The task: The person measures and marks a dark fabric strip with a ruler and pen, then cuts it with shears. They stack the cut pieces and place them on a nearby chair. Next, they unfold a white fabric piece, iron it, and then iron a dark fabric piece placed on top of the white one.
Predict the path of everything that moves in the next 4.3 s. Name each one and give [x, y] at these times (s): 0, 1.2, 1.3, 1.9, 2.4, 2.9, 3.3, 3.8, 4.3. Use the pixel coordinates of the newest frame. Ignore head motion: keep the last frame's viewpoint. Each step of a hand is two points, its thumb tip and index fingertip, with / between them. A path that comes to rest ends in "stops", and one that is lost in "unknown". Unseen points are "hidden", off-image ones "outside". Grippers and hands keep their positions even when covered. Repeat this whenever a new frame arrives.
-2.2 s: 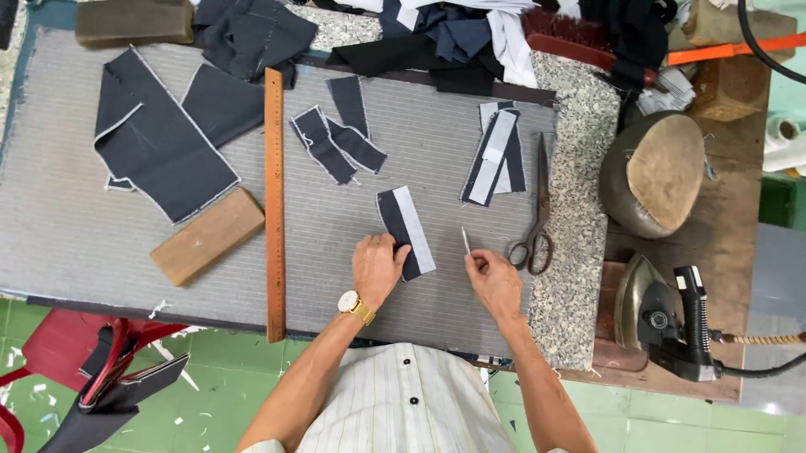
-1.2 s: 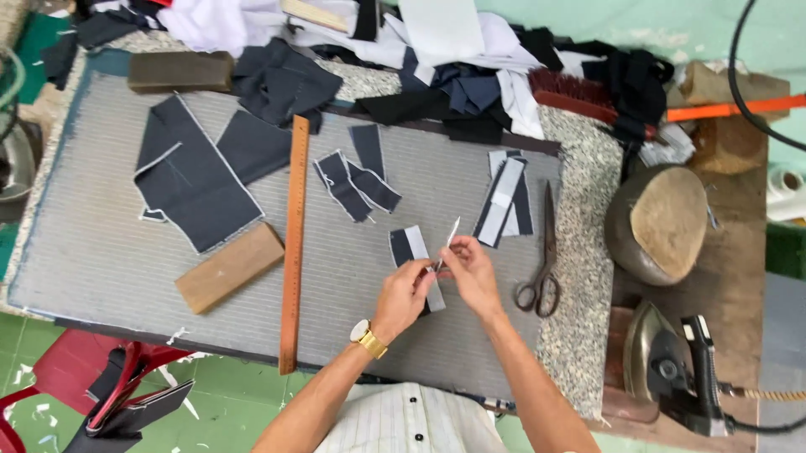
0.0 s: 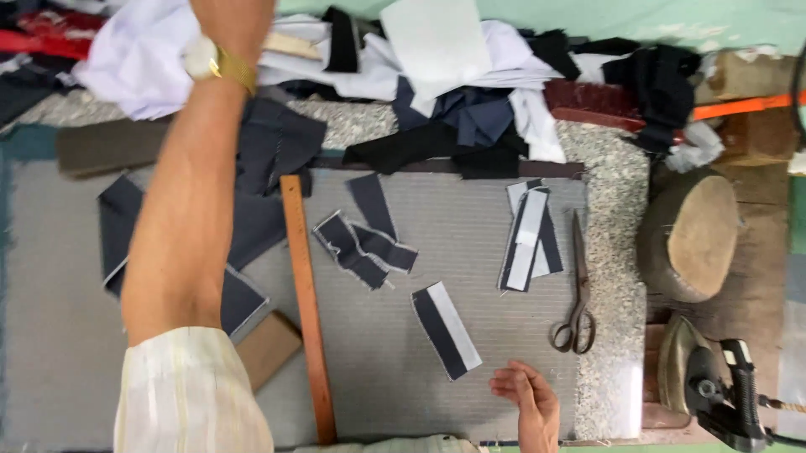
bunch of small dark fabric strips: [366, 242] [366, 233] [369, 237] [377, 236] [375, 204] [372, 192] [369, 189] [464, 350] [437, 330]
dark fabric strip with white edge band: [544, 237] [544, 237] [544, 237] [544, 237] [544, 237] [544, 237] [544, 237] [544, 237] [519, 190]
left hand: [308, 34]/[303, 22] [345, 251]/[348, 255] [354, 263]/[349, 258] [370, 259]/[370, 242] [382, 190]/[374, 194] [377, 195]/[358, 193] [374, 198]/[349, 184] [443, 348]/[470, 334] [450, 328]/[457, 326]
right hand: [520, 369]/[507, 363] [524, 420]/[515, 405] [526, 418]/[517, 403] [522, 421]/[513, 407] [525, 414]/[518, 399] [479, 397]/[471, 389] [498, 377]/[492, 367] [550, 261]/[550, 247] [517, 223]/[552, 207]

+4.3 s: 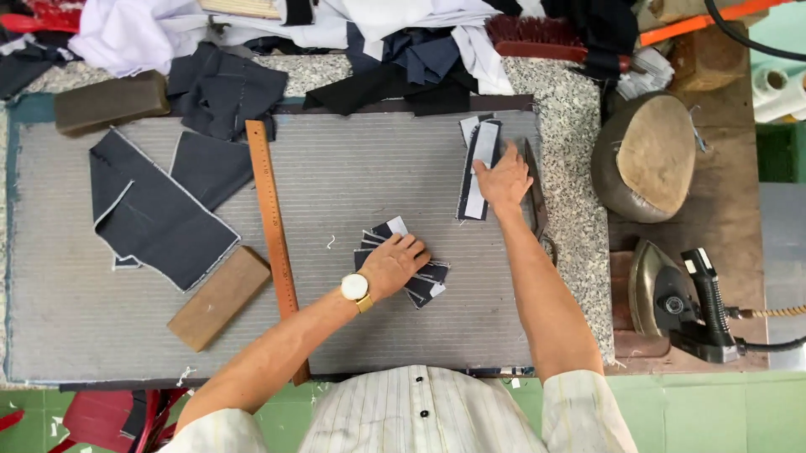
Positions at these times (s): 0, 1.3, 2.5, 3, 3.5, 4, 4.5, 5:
large metal shears: [536, 195] [536, 195] [536, 195] [538, 214] [540, 220] [543, 339] [515, 371] [505, 344]
bunch of small dark fabric strips: [405, 268] [359, 233] stops
dark fabric strip with white center band: [479, 170] [462, 264] [378, 258] stops
dark fabric strip with white edge band: [476, 131] [469, 288] [487, 278] [464, 229] [454, 229] [456, 231] [465, 245] [460, 245]
left hand: [415, 263]/[422, 262] [444, 291]/[433, 273] [448, 265]/[449, 257] [459, 233]/[460, 212] [477, 314]/[472, 283] [472, 312]/[463, 276] [465, 278]/[458, 264] [462, 275]/[455, 258]
right hand: [477, 162]/[509, 145] [465, 263]/[467, 249] [511, 286]/[512, 281] [527, 270]/[531, 259] [540, 268]/[545, 247] [552, 377]/[537, 381] [533, 414]/[511, 395] [508, 385]/[504, 368]

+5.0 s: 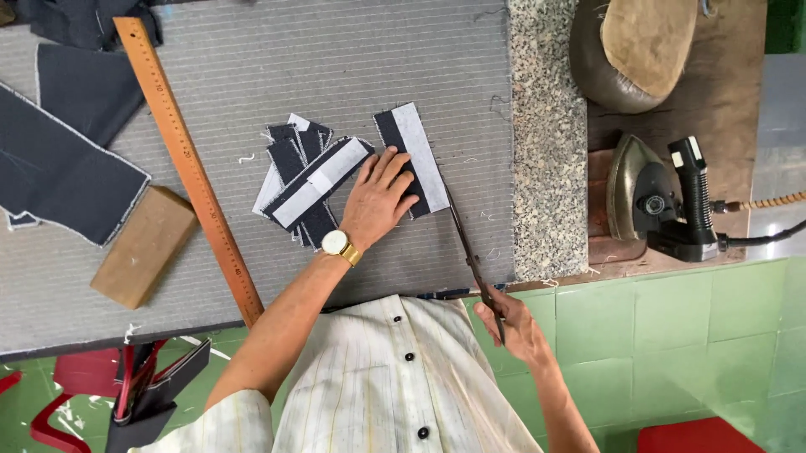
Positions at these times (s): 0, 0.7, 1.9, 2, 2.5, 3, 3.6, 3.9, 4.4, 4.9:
large metal shears: [474, 264] [469, 257] [463, 243] [463, 240] [459, 238] [455, 223] [453, 216] [452, 207] [449, 204] [468, 192]
left hand: [421, 196]/[411, 177] [421, 196]/[411, 177] [420, 197]/[410, 177] [420, 196]/[411, 177] [419, 194]/[411, 178] [409, 165]/[403, 160] stops
right hand: [475, 307]/[473, 289] [464, 300]/[469, 280] [464, 284]/[462, 276] [461, 281]/[460, 272] [461, 275]/[458, 275] [455, 259]/[453, 253] [454, 254]/[452, 249] [451, 243]/[451, 241] [447, 238]/[447, 238] [457, 224]/[460, 223]

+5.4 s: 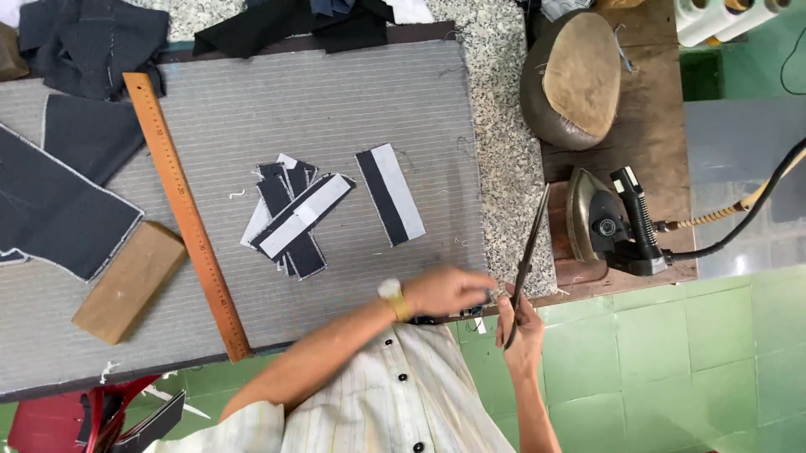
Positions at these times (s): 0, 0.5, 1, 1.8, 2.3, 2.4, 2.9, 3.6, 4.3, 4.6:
large metal shears: [525, 268] [476, 211] [466, 160] stops
wooden ruler: [186, 216] [186, 216] [186, 216] [186, 216] [186, 216] [186, 216] [186, 216] [186, 216] [234, 161] [248, 125]
bunch of small dark fabric strips: [278, 191] [278, 191] [280, 190] [301, 243] [203, 340] [178, 361] outside outside [17, 443] [17, 443]
dark fabric strip with white edge band: [390, 194] [390, 194] [390, 194] [344, 250] [245, 325] [217, 343] outside outside outside outside
left hand: [477, 290]/[481, 283] [302, 216]/[281, 199] [300, 216]/[263, 202] [309, 274]/[296, 257] [214, 381]/[195, 359] [175, 401]/[162, 385] outside outside [152, 306]/[112, 281] [158, 317]/[116, 305]
right hand: [503, 298]/[503, 286] [466, 247]/[485, 236] [429, 214]/[438, 198] [345, 227]/[332, 232] [221, 346]/[224, 349] [201, 358]/[208, 363] outside/[50, 450] [158, 351]/[165, 322] [294, 233]/[287, 213] [317, 200]/[316, 178]

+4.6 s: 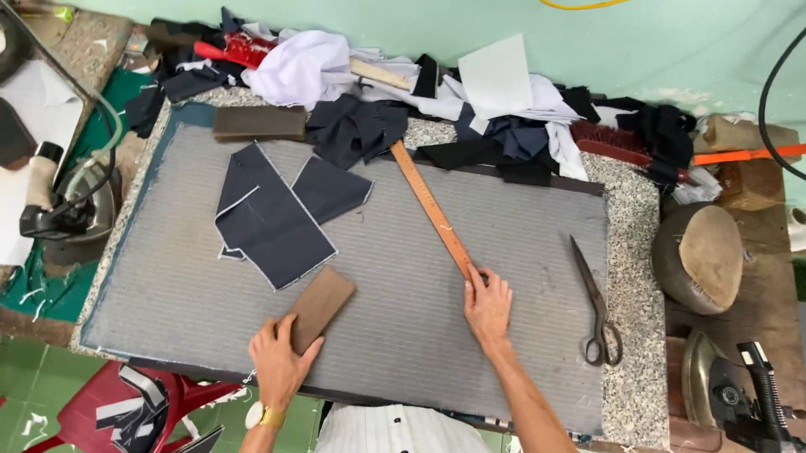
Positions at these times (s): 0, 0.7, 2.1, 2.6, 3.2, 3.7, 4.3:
wooden ruler: [436, 214] [453, 182] [480, 210] stops
light brown wooden block: [315, 311] [203, 228] [232, 209] stops
stiff white rectangular sheet: [495, 78] [495, 78] [498, 77] [471, 80] [477, 52] [527, 47] [569, 80]
folded white fabric strips: [441, 101] [441, 101] [441, 101] [441, 101] [538, 96] [561, 103] [495, 95]
left hand: [320, 340]/[293, 318] [221, 243]/[194, 233] [551, 104]/[548, 91] [509, 80]/[507, 81] [520, 62]/[521, 61] [553, 89]/[561, 86] [543, 123]/[548, 118]
right hand: [469, 286]/[472, 268] [475, 245]/[483, 228] [588, 265]/[608, 257] stops

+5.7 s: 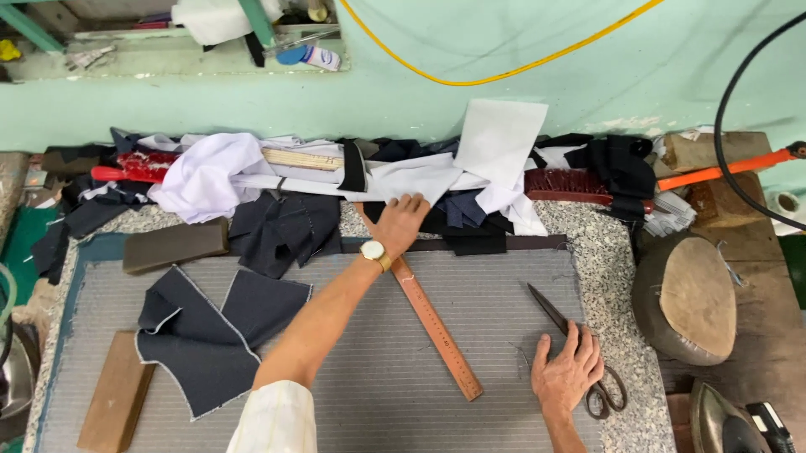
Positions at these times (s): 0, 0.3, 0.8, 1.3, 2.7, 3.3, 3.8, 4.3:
folded white fabric strips: [413, 179] [411, 183] [394, 178] [367, 165] stops
thin grayish white fabric piece: [300, 147] [300, 147] [300, 147] [300, 147] [300, 147] [300, 149] [246, 111] [257, 111]
left hand: [414, 209]/[421, 204] [413, 216]/[421, 213] [385, 195]/[382, 179] [312, 157]/[306, 143] [330, 136]/[322, 131] [275, 143]/[275, 145] [229, 87]/[236, 93] [219, 83]/[232, 87]

